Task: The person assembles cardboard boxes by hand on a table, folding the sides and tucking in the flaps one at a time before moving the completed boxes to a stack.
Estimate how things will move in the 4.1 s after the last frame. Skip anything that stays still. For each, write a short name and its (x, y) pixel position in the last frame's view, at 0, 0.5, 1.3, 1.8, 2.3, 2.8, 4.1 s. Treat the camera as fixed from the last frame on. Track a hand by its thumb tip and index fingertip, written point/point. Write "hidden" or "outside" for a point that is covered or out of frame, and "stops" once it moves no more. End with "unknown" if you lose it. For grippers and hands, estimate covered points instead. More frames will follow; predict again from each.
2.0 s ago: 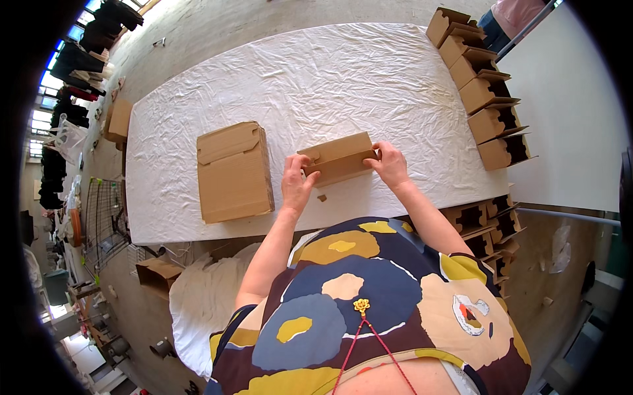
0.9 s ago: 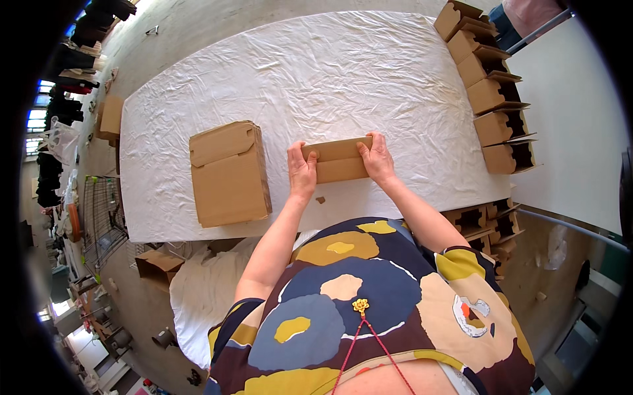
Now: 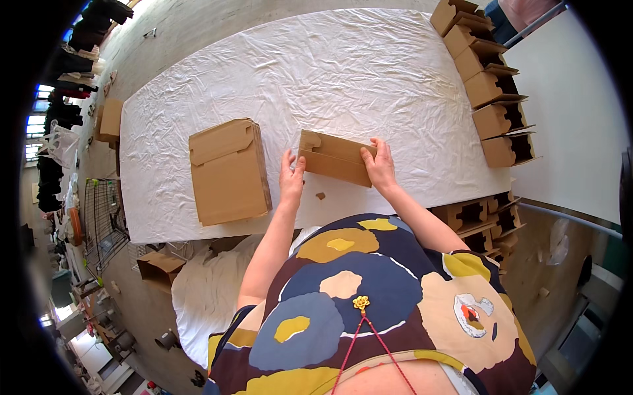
brown cardboard box: (335, 158) (328, 160) (324, 157) stops
left hand: (303, 156)/(288, 149) (310, 160)/(310, 139) (317, 178)/(324, 165) (326, 189)/(328, 173) (326, 188)/(321, 179) (327, 179)/(323, 175) (323, 185)/(328, 173)
right hand: (362, 149)/(371, 140) (350, 178)/(355, 161) (335, 185)/(332, 180) (335, 187)/(334, 183) (336, 190)/(334, 187) (341, 198)/(340, 193) (337, 190)/(336, 181)

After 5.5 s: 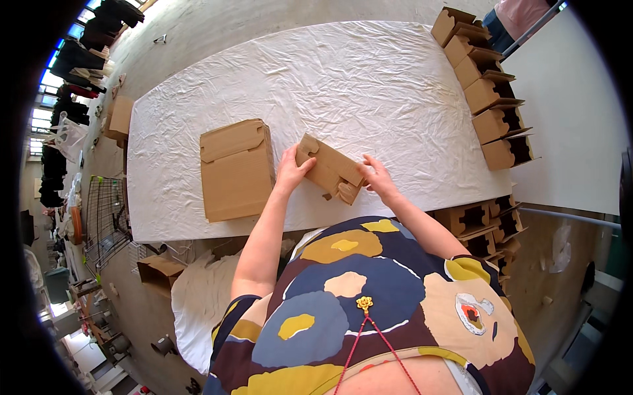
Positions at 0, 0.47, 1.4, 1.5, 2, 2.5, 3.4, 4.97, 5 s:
brown cardboard box: (331, 169) (347, 152) (348, 173) (349, 172) (348, 176) (351, 177) (342, 181) (372, 171) (378, 173)
left hand: (314, 160)/(299, 144) (299, 146)/(302, 137) (286, 155)/(298, 149) (300, 155)/(307, 148) (332, 175)/(321, 149) (353, 200)/(353, 178) (342, 201)/(345, 194) (340, 176)/(336, 144) (346, 177)/(341, 144)
right hand: (355, 168)/(364, 155) (383, 157)/(387, 143) (400, 151)/(390, 159) (391, 153)/(386, 155) (366, 181)/(374, 149) (367, 171)/(369, 155) (359, 177)/(350, 162) (406, 174)/(410, 166) (411, 175)/(414, 169)

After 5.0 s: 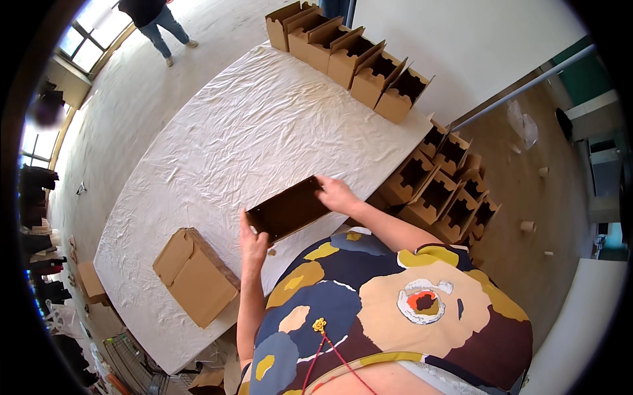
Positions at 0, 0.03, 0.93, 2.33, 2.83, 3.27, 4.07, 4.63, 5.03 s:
brown cardboard box: (288, 209) (293, 208) (429, 126) (425, 119) stops
brown cardboard box: (194, 277) (194, 277) (194, 277) (194, 277) (194, 277) (194, 277) (201, 271) (201, 270) (207, 271)
left hand: (265, 233)/(244, 209) (269, 230)/(248, 208) (317, 218)/(305, 197) (318, 211)/(305, 197) (315, 217)/(301, 206) (293, 232)/(281, 224) (197, 293)/(174, 288) (191, 292)/(174, 285) (198, 293)/(182, 290)
right hand: (317, 191)/(317, 181) (322, 188)/(322, 181) (445, 108)/(448, 108) (428, 79)/(423, 89) (410, 57)/(406, 62) (414, 54)/(411, 57) (318, 191)/(313, 191) (292, 248)/(288, 247) (292, 247)/(287, 246)

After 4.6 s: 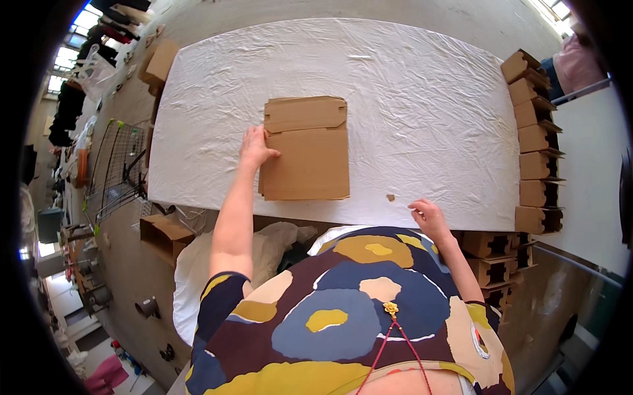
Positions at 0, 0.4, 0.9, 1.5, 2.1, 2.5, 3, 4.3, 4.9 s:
brown cardboard box: (307, 149) (312, 155) (350, 174) (399, 165) (432, 144) (413, 140) (423, 159) (401, 152) (405, 153)
left hand: (275, 156)/(264, 134) (281, 163)/(267, 146) (319, 181)/(307, 181) (398, 171)/(393, 147) (432, 154)/(440, 114) (407, 141)/(397, 104) (406, 184)/(405, 141) (420, 193)/(422, 190) (418, 185)/(423, 168)
right hand: (414, 214)/(412, 210) (412, 212)/(409, 207) (395, 187)/(391, 179) (408, 191)/(417, 169) (442, 168)/(439, 159) (433, 172)/(430, 168) (443, 165)/(441, 162) (433, 160)/(428, 163) (435, 156)/(428, 159)

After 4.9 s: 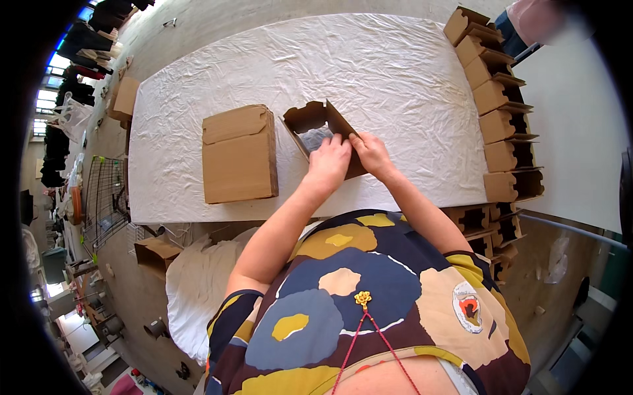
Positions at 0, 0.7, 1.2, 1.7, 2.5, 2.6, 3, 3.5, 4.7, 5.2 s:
brown cardboard box: (322, 138) (344, 140) (335, 140) (341, 144) (338, 144) (339, 144) (341, 143) (336, 144) (338, 143) (335, 139)
left hand: (343, 168)/(344, 149) (332, 186)/(342, 178) (300, 168)/(320, 154) (314, 195)/(324, 171) (326, 171)/(325, 163) (324, 166)/(323, 159) (327, 170)/(327, 163) (307, 159)/(324, 141) (353, 191)/(347, 178) (350, 182)/(344, 176)
right hand: (351, 135)/(349, 139) (369, 127)/(383, 112) (384, 138)/(385, 137) (382, 136)/(377, 122) (382, 130)/(377, 128) (383, 130)/(378, 127) (384, 130)/(382, 130) (363, 171)/(372, 149) (369, 160)/(369, 157) (367, 160)/(368, 156)

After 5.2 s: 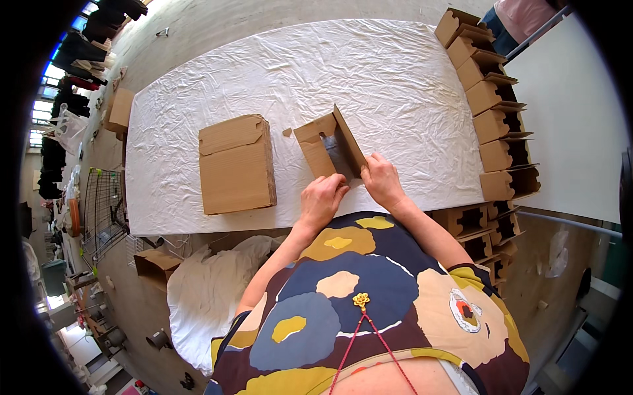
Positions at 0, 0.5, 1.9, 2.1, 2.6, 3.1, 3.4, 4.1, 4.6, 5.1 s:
brown cardboard box: (330, 147) (330, 150) (350, 139) (346, 149) (346, 153) (346, 154) (347, 153) (330, 153) (329, 155) (328, 174)
left hand: (347, 189)/(341, 183) (340, 177)/(306, 143) (333, 152)/(328, 151) (321, 156)/(320, 153) (328, 187)/(322, 175) (322, 171)/(306, 148) (321, 163)/(305, 142) (301, 144)/(288, 127) (343, 172)/(339, 157) (340, 194)/(335, 182)
right hand: (364, 166)/(364, 163) (364, 170)/(364, 164) (380, 140)/(380, 128) (378, 160)/(379, 155) (379, 161)/(381, 160) (375, 155)/(387, 147) (374, 151)/(386, 129) (370, 147)/(375, 130) (365, 154)/(363, 138) (354, 182)/(347, 180)

